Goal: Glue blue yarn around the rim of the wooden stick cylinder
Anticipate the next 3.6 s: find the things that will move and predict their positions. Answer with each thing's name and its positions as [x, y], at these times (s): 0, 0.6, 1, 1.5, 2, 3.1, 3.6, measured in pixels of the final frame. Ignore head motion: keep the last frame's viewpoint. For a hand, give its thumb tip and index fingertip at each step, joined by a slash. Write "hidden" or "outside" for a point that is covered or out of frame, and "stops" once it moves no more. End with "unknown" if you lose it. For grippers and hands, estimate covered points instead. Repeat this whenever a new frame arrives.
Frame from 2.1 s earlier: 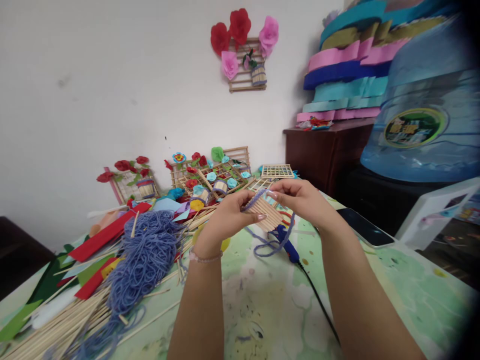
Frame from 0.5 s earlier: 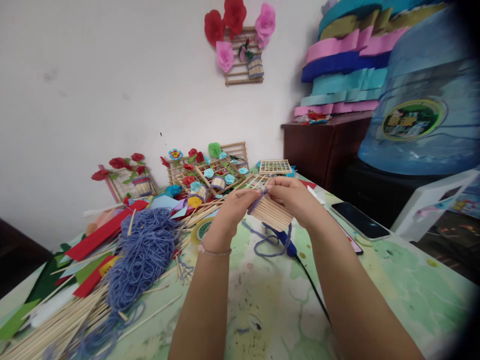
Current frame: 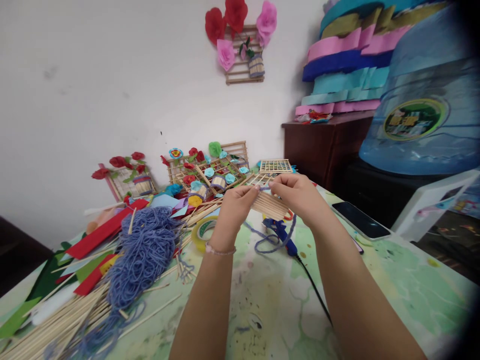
wooden stick cylinder: [269, 205] [259, 188] [258, 181] [249, 179] [235, 178] stops
blue yarn strand: [270, 243] [266, 242] [265, 243] [263, 242] [256, 244] stops
left hand: [260, 187]/[260, 198] [252, 179]/[257, 186] [241, 179]/[244, 183] [229, 181]/[231, 183] [216, 182]/[221, 182] [211, 181]/[215, 180] [210, 179]/[215, 179]
right hand: [271, 186]/[275, 194] [258, 188]/[266, 200] [251, 186]/[259, 201] [244, 192]/[250, 206] [233, 200]/[239, 209] [231, 206]/[238, 214] [233, 205]/[237, 212]

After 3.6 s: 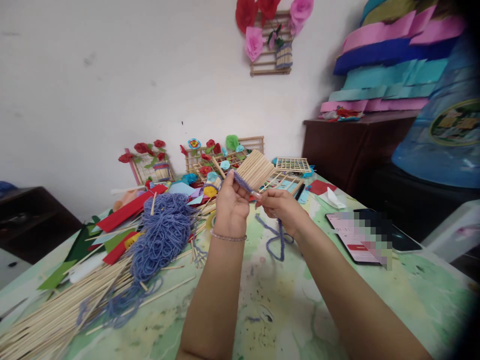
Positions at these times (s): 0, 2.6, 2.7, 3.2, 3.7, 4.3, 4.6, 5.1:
wooden stick cylinder: [254, 171] [252, 165] [255, 166] [267, 186] [280, 188] [289, 181] [287, 183] [280, 185]
blue yarn strand: [277, 238] [278, 231] [279, 231] [266, 231] [268, 232] [272, 225] [270, 225] [266, 230]
left hand: [233, 171]/[238, 170] [231, 173]/[236, 167] [232, 172]/[238, 165] [249, 170]/[252, 179] [275, 173]/[275, 176] [276, 177]/[283, 169] [270, 171]/[278, 174] [269, 171]/[270, 182]
right hand: [255, 198]/[258, 205] [264, 186]/[267, 194] [265, 185]/[266, 193] [297, 167]/[291, 175] [287, 171]/[285, 185] [304, 164]/[297, 180] [299, 165]/[296, 184] [290, 170]/[287, 188]

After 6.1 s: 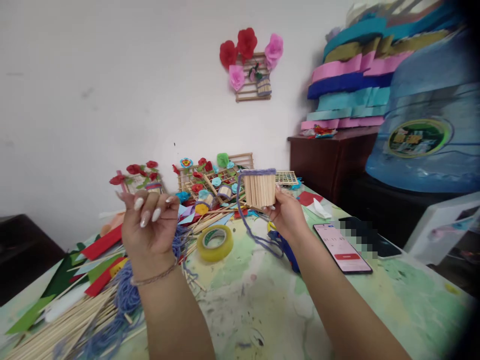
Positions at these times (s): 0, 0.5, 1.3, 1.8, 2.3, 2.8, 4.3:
wooden stick cylinder: [259, 189] [244, 205] [241, 212] [238, 216] [229, 215] [233, 231] [233, 227]
blue yarn strand: [249, 227] [238, 252] [234, 262] [233, 262] [233, 251] [240, 258] [235, 263]
left hand: [127, 187]/[136, 208] [237, 192]/[231, 180] [212, 178]/[234, 194] [216, 187]/[214, 189] [201, 180]/[212, 193] [217, 183]/[222, 199] [227, 184]/[228, 202]
right hand: [272, 187]/[270, 188] [251, 195]/[253, 208] [249, 203]/[257, 216] [246, 207]/[255, 220] [239, 203]/[242, 216] [242, 200]/[243, 214] [264, 190]/[273, 206]

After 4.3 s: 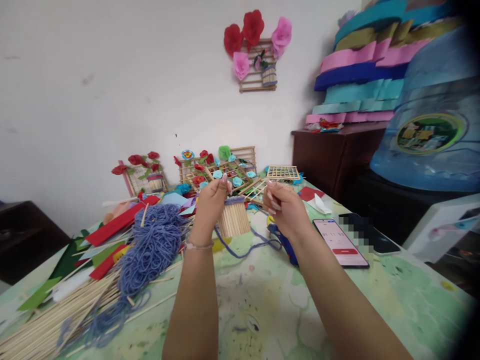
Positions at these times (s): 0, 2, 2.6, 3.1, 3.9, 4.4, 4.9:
wooden stick cylinder: [233, 218] [263, 198] [277, 194] [315, 178] [396, 168] outside [305, 190]
blue yarn strand: [234, 253] [248, 233] [250, 218] [277, 199] [323, 185] [393, 258] [269, 254]
left hand: [228, 176]/[229, 194] [245, 182]/[240, 173] [248, 183]/[251, 188] [231, 172]/[231, 191] [273, 219]/[272, 228] [199, 174]/[194, 200] [194, 179]/[191, 177]
right hand: [266, 182]/[274, 199] [278, 170]/[260, 182] [285, 170]/[272, 176] [330, 163]/[323, 158] [404, 160]/[408, 160] outside/[444, 162] [321, 154]/[303, 167]

